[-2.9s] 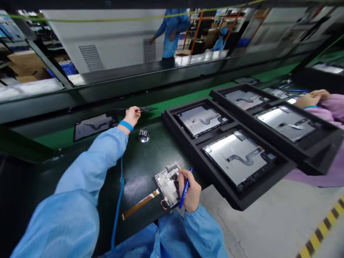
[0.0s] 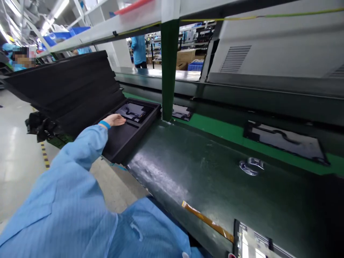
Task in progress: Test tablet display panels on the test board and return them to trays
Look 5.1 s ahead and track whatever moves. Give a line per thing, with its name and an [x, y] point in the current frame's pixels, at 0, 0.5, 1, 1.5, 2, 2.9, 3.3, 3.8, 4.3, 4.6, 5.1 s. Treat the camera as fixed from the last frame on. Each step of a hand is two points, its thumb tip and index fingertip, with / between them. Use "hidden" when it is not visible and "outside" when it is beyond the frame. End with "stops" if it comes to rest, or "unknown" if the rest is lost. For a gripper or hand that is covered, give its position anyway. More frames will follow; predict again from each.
tablet display panel with flex cable: [133, 111] [135, 108] [136, 128] [193, 191] [197, 191] [202, 191] stops
test board with orange ribbon cable: [261, 247] outside outside outside outside outside outside outside stops

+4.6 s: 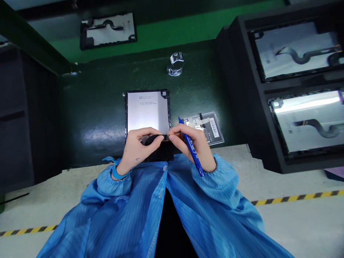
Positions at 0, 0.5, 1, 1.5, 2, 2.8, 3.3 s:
tablet display panel with flex cable: [147, 123] [147, 124] [147, 125] [147, 121] [146, 120] [131, 98] [115, 122]
blue pen: [191, 148] [188, 149] [216, 150] [181, 147] [174, 155] [204, 140] [221, 132]
left hand: [162, 136]/[164, 139] [162, 139]/[163, 142] [142, 163]/[130, 127] [150, 158]/[134, 129] [149, 157]/[133, 129] [129, 131]/[138, 123] [85, 140]/[100, 137]
right hand: [168, 135]/[170, 140] [166, 139]/[167, 142] [206, 124]/[195, 111] [154, 137]/[163, 147] [154, 140]/[160, 149] unknown

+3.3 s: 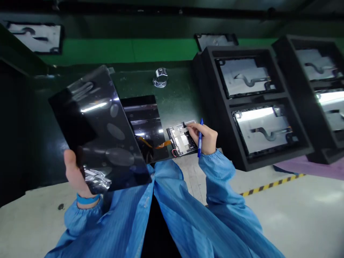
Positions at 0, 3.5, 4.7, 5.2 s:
tablet display panel with flex cable: [101, 130] [149, 145] [159, 148] [144, 143]
blue pen: [200, 138] [183, 111] [186, 96] [187, 98]
clear protective film: [101, 130] [107, 129] [98, 113] [110, 129]
left hand: [63, 151]/[82, 146] [120, 146]/[128, 145] [117, 136]/[124, 127] [117, 142]/[118, 130]
right hand: [190, 126]/[187, 126] [158, 123]/[164, 70] [175, 79]/[160, 77] [178, 82]/[164, 83]

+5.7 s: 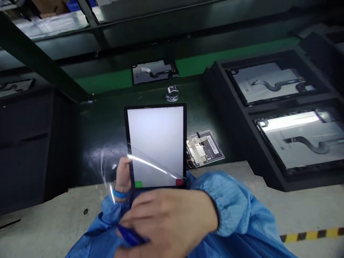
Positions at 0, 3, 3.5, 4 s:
tablet display panel with flex cable: [156, 146] [147, 147] [148, 163] [150, 197]
blue pen: [132, 237] [213, 147] [215, 147] [202, 156]
clear protective film: [144, 183] [146, 147] hidden hidden
left hand: [130, 150]/[137, 152] [125, 155]/[124, 158] unknown
right hand: outside/[124, 240] [203, 136]/[199, 135] [203, 136]/[198, 136] [178, 148]/[173, 147]

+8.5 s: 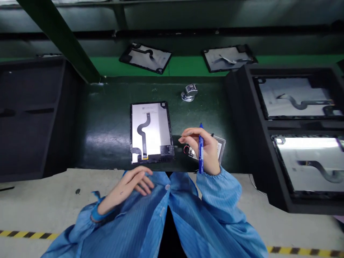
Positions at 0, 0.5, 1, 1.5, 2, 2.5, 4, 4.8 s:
blue pen: [201, 148] [190, 151] [188, 152] [190, 153] [190, 153] [187, 155] [212, 170] [181, 158]
left hand: [145, 169]/[149, 175] [154, 113]/[151, 122] [162, 131]/[161, 146] [161, 134]/[161, 138] [167, 140]/[164, 141] [166, 140]/[166, 142] [138, 135]/[135, 122] [136, 138]/[136, 124]
right hand: [185, 135]/[186, 135] [173, 139]/[173, 140] [171, 139]/[171, 142] [171, 139]/[173, 144] [171, 140]/[173, 144] [169, 141]/[171, 146] [186, 141]/[184, 140] [157, 144]/[163, 153]

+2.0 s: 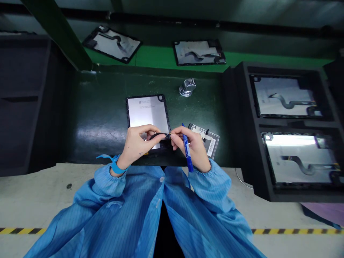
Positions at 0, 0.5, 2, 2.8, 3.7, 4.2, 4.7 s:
tablet display panel with flex cable: [148, 123] [148, 123] [147, 125] [145, 125] [149, 102] [142, 133] [155, 135]
blue pen: [187, 148] [184, 149] [209, 164] [177, 153] [203, 151] [214, 150] [205, 161]
left hand: [164, 134]/[161, 136] [164, 134]/[164, 137] [135, 129]/[132, 115] [132, 132]/[132, 117] [134, 126]/[139, 123] [120, 136]/[131, 147] [131, 138]/[142, 143]
right hand: [168, 135]/[170, 139] [167, 135]/[169, 141] [183, 136]/[182, 134] [153, 139]/[159, 148] unknown

